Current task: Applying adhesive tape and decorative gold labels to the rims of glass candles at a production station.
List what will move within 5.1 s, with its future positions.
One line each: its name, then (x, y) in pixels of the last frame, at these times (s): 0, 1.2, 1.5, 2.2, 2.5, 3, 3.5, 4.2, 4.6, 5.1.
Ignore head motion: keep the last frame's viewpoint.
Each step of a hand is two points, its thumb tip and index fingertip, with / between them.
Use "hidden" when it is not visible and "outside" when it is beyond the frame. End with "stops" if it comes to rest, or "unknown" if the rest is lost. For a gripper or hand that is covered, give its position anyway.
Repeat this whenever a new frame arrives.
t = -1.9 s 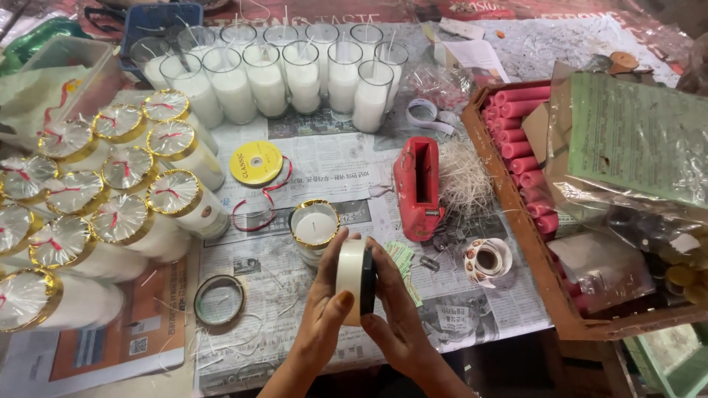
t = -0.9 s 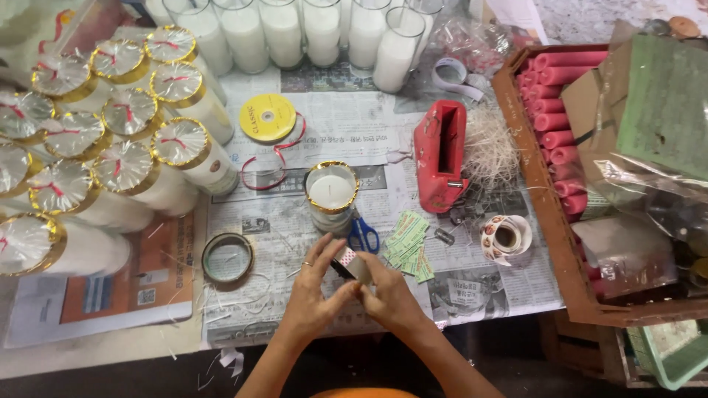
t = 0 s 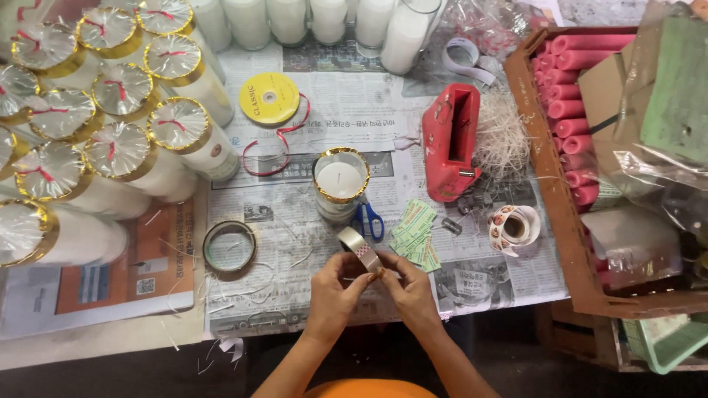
clear tape roll with black hub: (360, 250) (427, 215) (426, 213) (478, 130) (471, 120) stops
left hand: (375, 273)/(364, 261) (447, 242)/(431, 180) (447, 239)/(428, 175) (472, 192)/(453, 103) (437, 204)/(420, 146) (439, 201)/(426, 152) (459, 128)/(456, 110) (469, 143)/(475, 95) stops
right hand: (379, 270)/(373, 255) (437, 212)/(431, 208) (438, 209)/(431, 204) (484, 147)/(491, 139) (465, 126)/(477, 125) (456, 122)/(465, 120) (482, 125)/(481, 118) (471, 128)/(470, 122) stops

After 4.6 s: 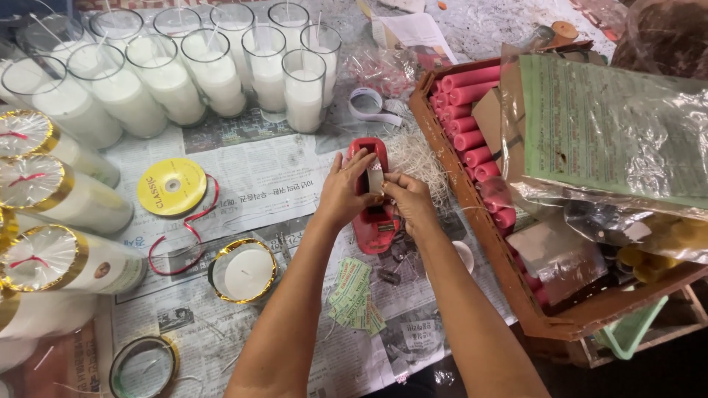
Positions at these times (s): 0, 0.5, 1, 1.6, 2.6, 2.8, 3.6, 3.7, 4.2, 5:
right hand: (380, 185)/(380, 178) (377, 184)/(378, 177) (377, 184)/(379, 178) (374, 185)/(376, 180) (369, 180)/(375, 177) (372, 182)/(375, 176) (382, 171)/(381, 174) (384, 168)/(381, 167) (378, 171)/(376, 173) (385, 164)/(385, 168)

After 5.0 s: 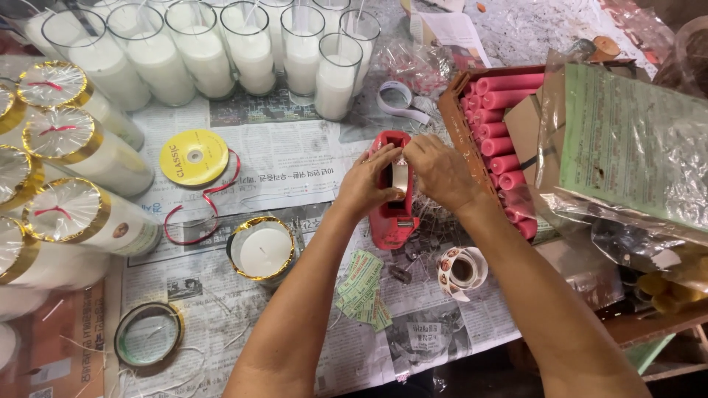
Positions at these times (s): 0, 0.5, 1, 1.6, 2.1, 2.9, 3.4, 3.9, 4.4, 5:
right hand: (412, 159)/(411, 163) (409, 174)/(406, 173) (409, 174)/(408, 167) (400, 169)/(399, 169) (404, 166)/(407, 170) (404, 161)/(407, 172) (401, 162)/(402, 168) (404, 165)/(397, 163) (407, 174)/(408, 171) (402, 175)/(406, 174)

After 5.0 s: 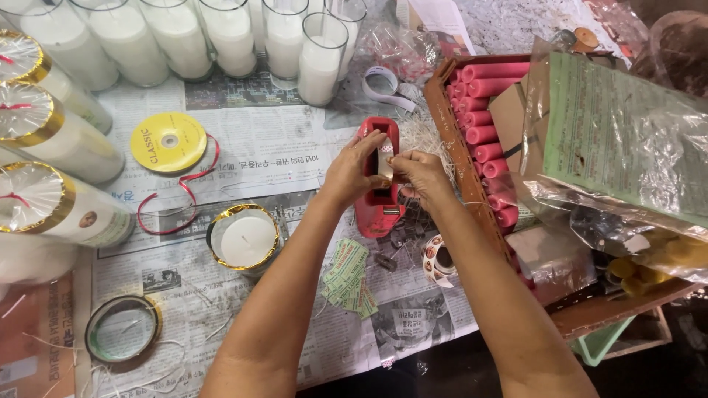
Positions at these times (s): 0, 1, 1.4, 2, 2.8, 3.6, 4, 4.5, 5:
right hand: (389, 163)/(393, 162) (383, 157)/(388, 160) (383, 161)/(388, 161) (394, 156)/(389, 150) (393, 146)/(393, 146) (398, 133)/(394, 131) (418, 148)/(416, 143) (399, 156)/(401, 156) (393, 159)/(390, 152)

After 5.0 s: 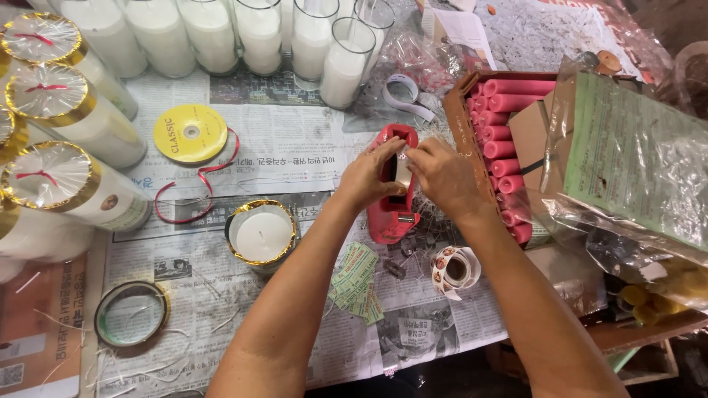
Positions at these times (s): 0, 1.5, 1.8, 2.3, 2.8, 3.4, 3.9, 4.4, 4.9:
left hand: (402, 192)/(405, 141) (402, 191)/(405, 140) (402, 191)/(404, 140) (400, 192)/(405, 141) (398, 191)/(403, 143) (398, 191)/(401, 141) (397, 191)/(403, 144) (401, 189)/(405, 144) (400, 191)/(392, 124)
right hand: (412, 165)/(410, 158) (409, 156)/(408, 156) (412, 151)/(412, 151) (403, 161)/(403, 161) (394, 151)/(396, 158) (414, 148)/(403, 155) stops

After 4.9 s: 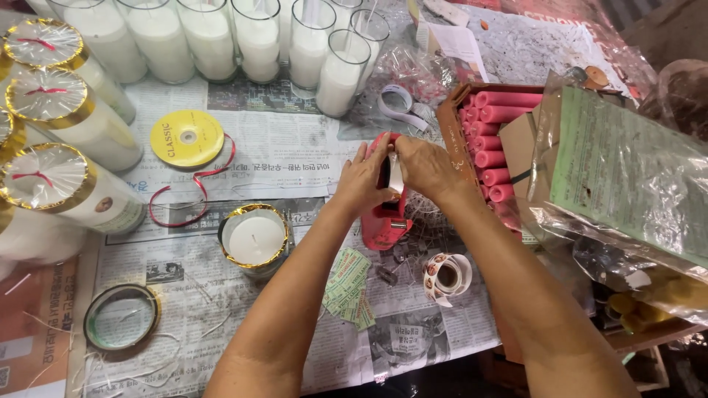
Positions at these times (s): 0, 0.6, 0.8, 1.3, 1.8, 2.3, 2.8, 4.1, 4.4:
left hand: (393, 198)/(385, 134) (391, 201)/(383, 134) (392, 201)/(382, 132) (390, 201)/(385, 134) (382, 258)/(370, 203) (371, 250)/(370, 208) (311, 350)/(329, 315) (268, 280)/(232, 200) (278, 286)/(187, 213)
right hand: (404, 157)/(401, 156) (397, 160)/(392, 162) (400, 158)/(395, 158) (411, 153)/(403, 149) (405, 195)/(397, 194) (392, 242)/(390, 250) (425, 287)/(416, 284) (471, 314)/(463, 317) (432, 231)/(424, 224)

